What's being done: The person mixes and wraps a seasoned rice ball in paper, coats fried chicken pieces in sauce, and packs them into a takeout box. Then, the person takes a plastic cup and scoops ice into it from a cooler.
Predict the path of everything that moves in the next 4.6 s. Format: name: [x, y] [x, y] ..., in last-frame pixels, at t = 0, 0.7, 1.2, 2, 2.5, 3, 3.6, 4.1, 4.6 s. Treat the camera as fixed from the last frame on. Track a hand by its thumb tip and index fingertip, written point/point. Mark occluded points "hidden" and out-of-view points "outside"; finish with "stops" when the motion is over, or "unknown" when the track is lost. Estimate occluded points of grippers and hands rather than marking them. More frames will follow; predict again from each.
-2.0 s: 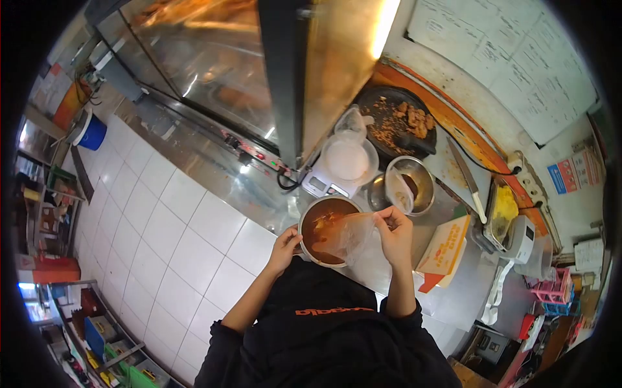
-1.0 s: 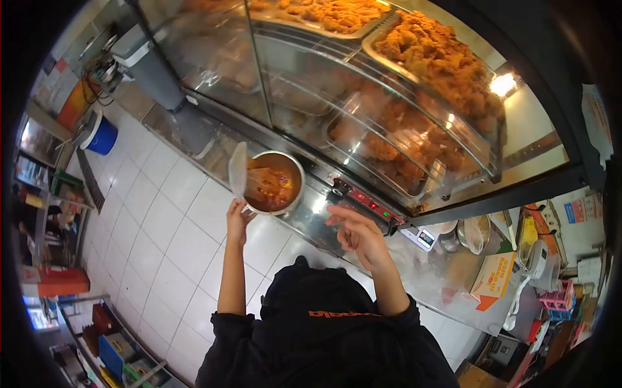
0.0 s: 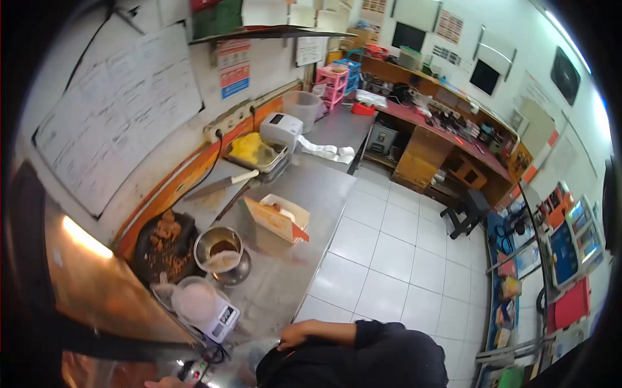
sliding glass warmer door: outside hidden hidden hidden hidden [114, 361] stops
small fried chicken piece: hidden hidden hidden [77, 322] outside hidden hidden hidden outside
right hand: [277, 353]/[286, 346] [303, 330]/[311, 329] [264, 369]/[265, 364] [71, 316]/[61, 300] outside outside outside outside outside

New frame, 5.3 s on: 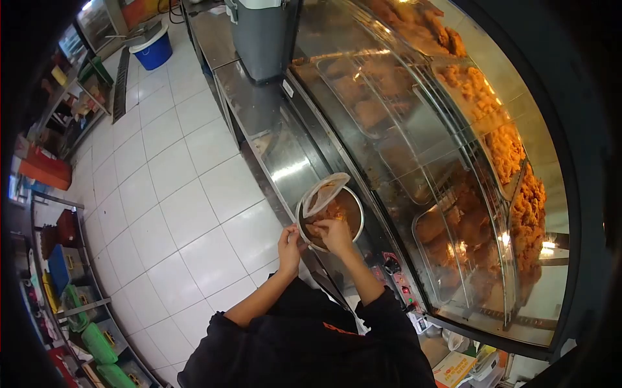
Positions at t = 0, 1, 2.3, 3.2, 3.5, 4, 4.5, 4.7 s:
steel bowl of orange sauce: [330, 216] [335, 218] [263, 99] stops
steel bowl of dark sauce: [461, 340] [461, 340] [461, 340] [461, 340] [462, 336] [443, 356] stops
left hand: [296, 230]/[300, 231] [297, 234]/[302, 234] [318, 303]/[311, 302] [429, 363]/[425, 361] [452, 336]/[450, 334] [425, 359]/[423, 356] [341, 367]/[334, 365] [347, 371]/[339, 366]
right hand: [317, 229]/[317, 223] [443, 384]/[430, 378] [357, 339]/[349, 334] outside outside outside [367, 379]/[362, 377] [367, 380]/[362, 377]

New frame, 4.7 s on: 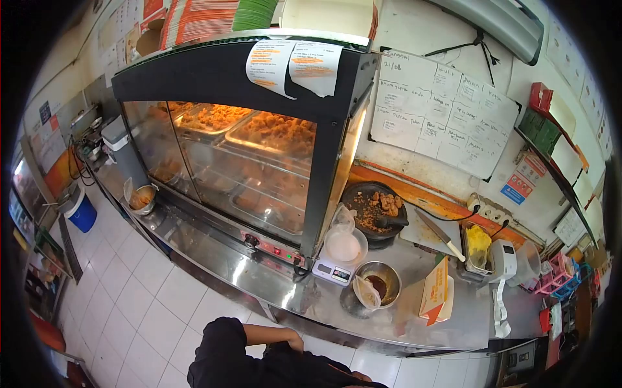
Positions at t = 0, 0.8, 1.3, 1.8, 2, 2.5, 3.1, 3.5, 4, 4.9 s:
left hand: [305, 358]/[300, 360] [297, 363]/[292, 366] outside unknown
right hand: [336, 358]/[334, 360] [334, 357]/[333, 359] outside unknown

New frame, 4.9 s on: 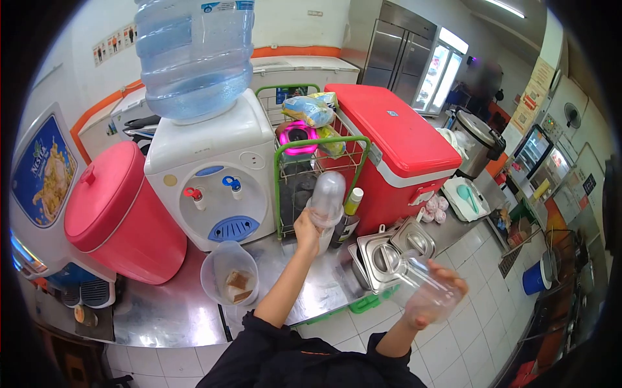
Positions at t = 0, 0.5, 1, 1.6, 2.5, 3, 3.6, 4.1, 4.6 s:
stack of clear plastic cups: [327, 199] [322, 212] [314, 215] stops
clear plastic cup: [426, 286] [343, 268] [91, 296] [108, 328] [102, 321] [110, 320] [107, 314] [102, 310] [104, 316]
round pink cooler lid: [102, 193] [102, 193] [102, 193] [48, 149] hidden hidden hidden hidden hidden
pink ice cooler bucket: [138, 238] [138, 238] [138, 238] [138, 238] [101, 221] [116, 248] stops
metal ice scoop: hidden hidden hidden hidden hidden [103, 273] [140, 294] [138, 274] [118, 241]
left hand: [305, 210]/[315, 211] [305, 219]/[302, 227] [86, 306]/[74, 296] [104, 335]/[113, 329] [100, 325]/[106, 312] [109, 322]/[115, 309] [103, 315]/[112, 306] [97, 313]/[107, 304] [105, 318]/[112, 311]
right hand: [418, 323]/[458, 277] [354, 289]/[374, 248] [68, 202]/[71, 180] [39, 127]/[48, 109] [66, 238]/[79, 241] [106, 246]/[109, 247] [130, 290]/[132, 290] [136, 266]/[137, 266] [125, 245]/[126, 243]

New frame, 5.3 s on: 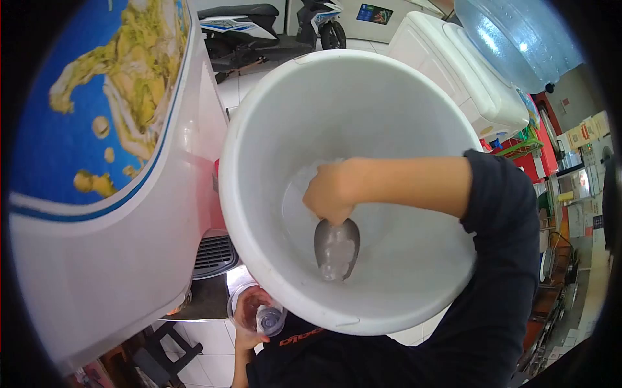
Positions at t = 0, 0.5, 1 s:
clear plastic cup: [258, 310] [286, 358] [257, 330]
metal ice scoop: [336, 246] [334, 347] [366, 147]
left hand: [270, 338]/[253, 286] [310, 381]/[269, 320] [288, 342]/[254, 306]
right hand: [342, 217]/[342, 213] [408, 237]/[375, 201] [367, 169]/[365, 166]

